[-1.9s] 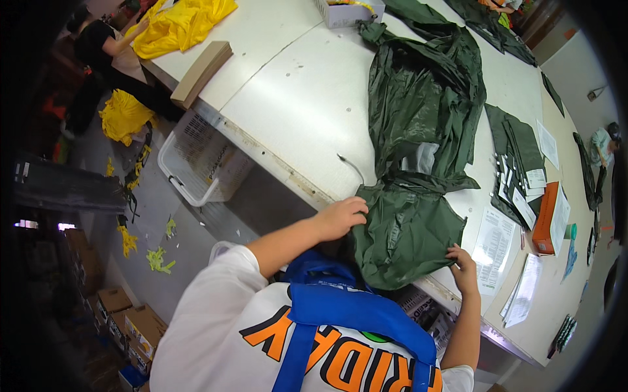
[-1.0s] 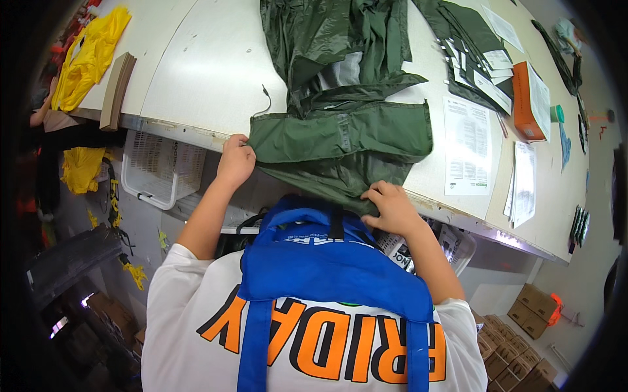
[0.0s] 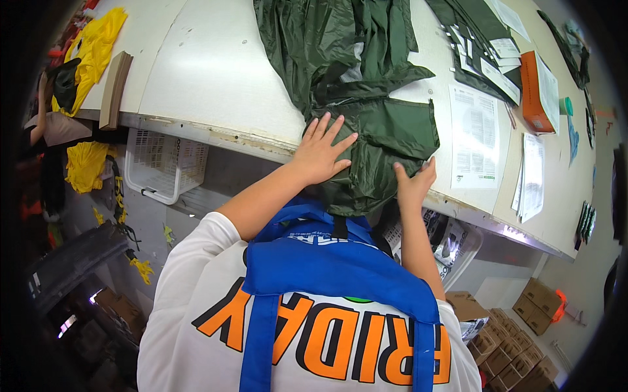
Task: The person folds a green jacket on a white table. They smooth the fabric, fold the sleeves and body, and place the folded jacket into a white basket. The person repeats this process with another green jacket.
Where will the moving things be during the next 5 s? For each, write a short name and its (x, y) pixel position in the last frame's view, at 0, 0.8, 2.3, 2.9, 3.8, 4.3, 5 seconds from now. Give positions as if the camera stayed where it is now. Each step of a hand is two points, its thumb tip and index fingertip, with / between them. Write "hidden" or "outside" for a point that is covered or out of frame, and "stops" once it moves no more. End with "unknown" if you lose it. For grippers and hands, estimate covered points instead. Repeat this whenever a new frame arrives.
dark green jacket: (341, 54) (334, 45) (323, 37) (326, 38) (327, 39) (320, 28) (311, 20)
left hand: (347, 163)/(356, 134) (288, 72)/(282, 66) (346, 165)/(355, 140) (327, 147)/(324, 142) (334, 145)/(334, 130) (325, 128)/(327, 117) (329, 119)/(327, 118)
right hand: (399, 164)/(427, 154) (356, 164)/(339, 142) (360, 147)/(369, 141) (350, 148)/(356, 143) (360, 107)/(363, 95) (364, 114)/(367, 105) (384, 122)/(376, 101)

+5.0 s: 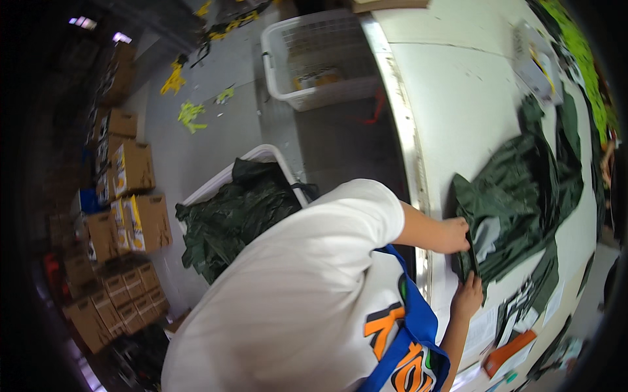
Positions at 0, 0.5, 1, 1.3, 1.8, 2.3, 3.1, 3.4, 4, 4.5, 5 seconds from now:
dark green jacket: (518, 201) (515, 193) (519, 198) (513, 203) (494, 224) (493, 228) (496, 233) (500, 235) (504, 237) stops
left hand: (452, 248)/(450, 244) (453, 244)/(451, 242) (461, 279)/(463, 270) (451, 284)/(451, 280) (433, 278)/(439, 275) (438, 291)/(440, 281) (441, 287)/(440, 284) (447, 281)/(448, 278) (451, 276)/(451, 275) (451, 277)/(449, 275) (450, 289)/(449, 285)
right hand: (461, 284)/(474, 271) (462, 282)/(465, 280) (463, 279)/(472, 271) (452, 291)/(466, 279) (443, 295)/(451, 290) (441, 295)/(445, 295) (443, 297)/(448, 297) (449, 297)/(454, 296) (450, 290)/(456, 292) stops

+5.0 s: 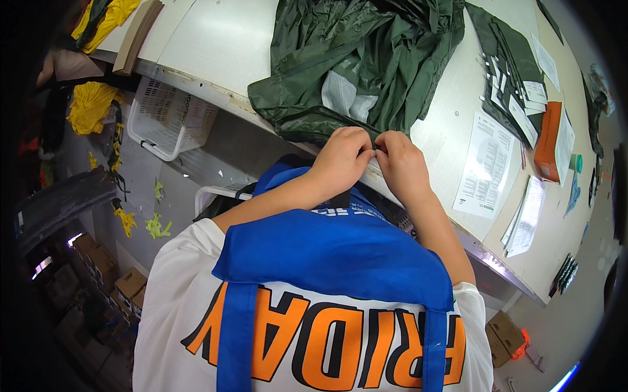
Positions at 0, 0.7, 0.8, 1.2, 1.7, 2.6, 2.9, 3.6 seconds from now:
dark green jacket: (365, 55) (368, 58) (373, 55) (391, 57) (411, 61) (409, 64) (410, 65) (404, 55)
left hand: (370, 151)/(363, 149) (364, 141)/(364, 120) (370, 138)/(369, 108) (429, 117)/(421, 116) (442, 134)/(432, 132) (436, 140)/(444, 116) (440, 136)/(439, 118) (457, 122)/(450, 105)
right hand: (378, 151)/(382, 146) (402, 147)/(402, 141) (423, 135)/(422, 129) (423, 133)/(433, 126) (440, 144)/(446, 144) (450, 146)/(450, 147) (446, 146)/(448, 146) (442, 140)/(445, 141)

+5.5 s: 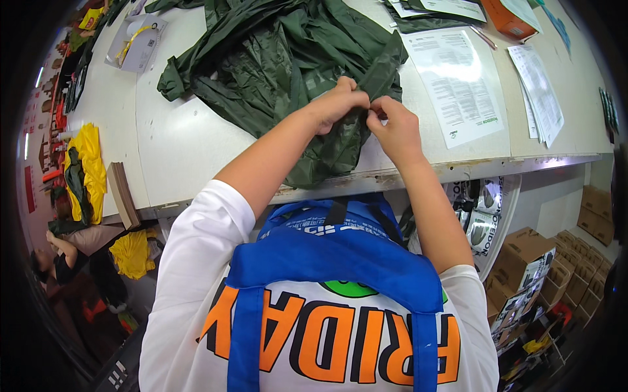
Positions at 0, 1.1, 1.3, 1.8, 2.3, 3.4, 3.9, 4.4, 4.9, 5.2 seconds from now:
dark green jacket: (289, 69) (294, 26) (289, 26) (288, 29) (284, 32) (317, 42) (319, 48) (328, 57) (334, 58) (326, 54)
left hand: (369, 101)/(354, 86) (380, 86)/(375, 76) (359, 130)/(352, 106) (341, 146)/(335, 140) (343, 154)/(347, 145) (356, 106)/(358, 103) (360, 100)/(357, 100) (362, 108)/(360, 105) (369, 98)/(366, 95) (381, 88)/(376, 84)
right hand: (373, 111)/(377, 109) (353, 135)/(369, 119) (360, 129)/(380, 113) (347, 148)/(378, 124) (362, 144)/(382, 121) (360, 136)/(366, 130) (362, 133)/(370, 130) (362, 137)/(368, 132) (360, 144)/(359, 140) (342, 161)/(341, 153)

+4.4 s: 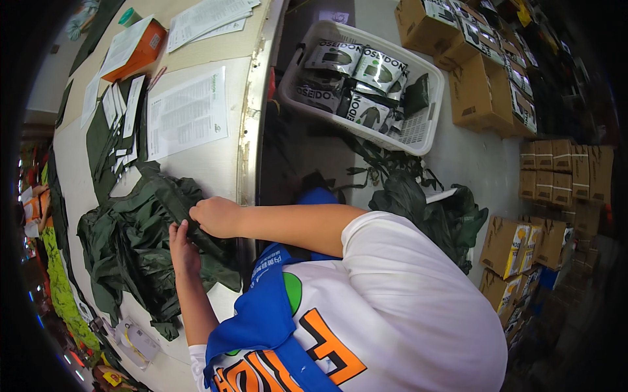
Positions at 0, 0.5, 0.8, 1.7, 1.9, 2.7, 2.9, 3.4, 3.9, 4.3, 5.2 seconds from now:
dark green jacket: (142, 245) (143, 241) (138, 249) (146, 238) (135, 240) (132, 363) (134, 290) (174, 262) (184, 260) (200, 246) (179, 262)
left hand: (183, 221)/(184, 220) (179, 211)/(183, 209) (171, 203)/(175, 201) (142, 293)/(137, 294) (179, 325)/(175, 334) unknown
right hand: (203, 226)/(201, 219) (206, 230)/(206, 227) (213, 249)/(210, 247) (209, 99)/(193, 84) (178, 110)/(164, 97) (133, 254)/(135, 248) (118, 175)/(122, 169) (150, 191)/(130, 179) (186, 169)/(168, 143) (197, 156)/(179, 142) (151, 190)/(150, 189)

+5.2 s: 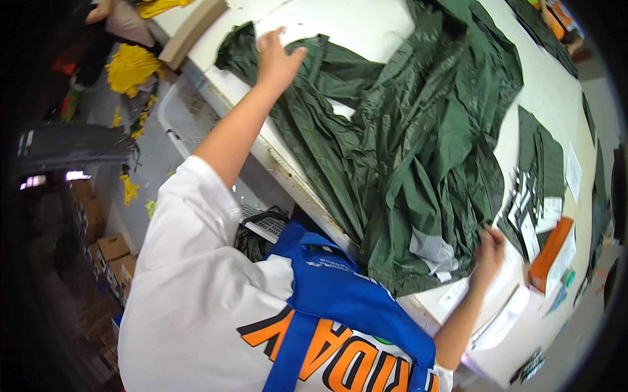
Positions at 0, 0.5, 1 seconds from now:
dark green jacket: (417, 147) (411, 144) (427, 107)
left hand: (306, 55)/(289, 38) (328, 111)/(330, 85) (251, 43)/(249, 41)
right hand: (485, 236)/(487, 231) (468, 198)/(475, 196) (453, 165)/(460, 157)

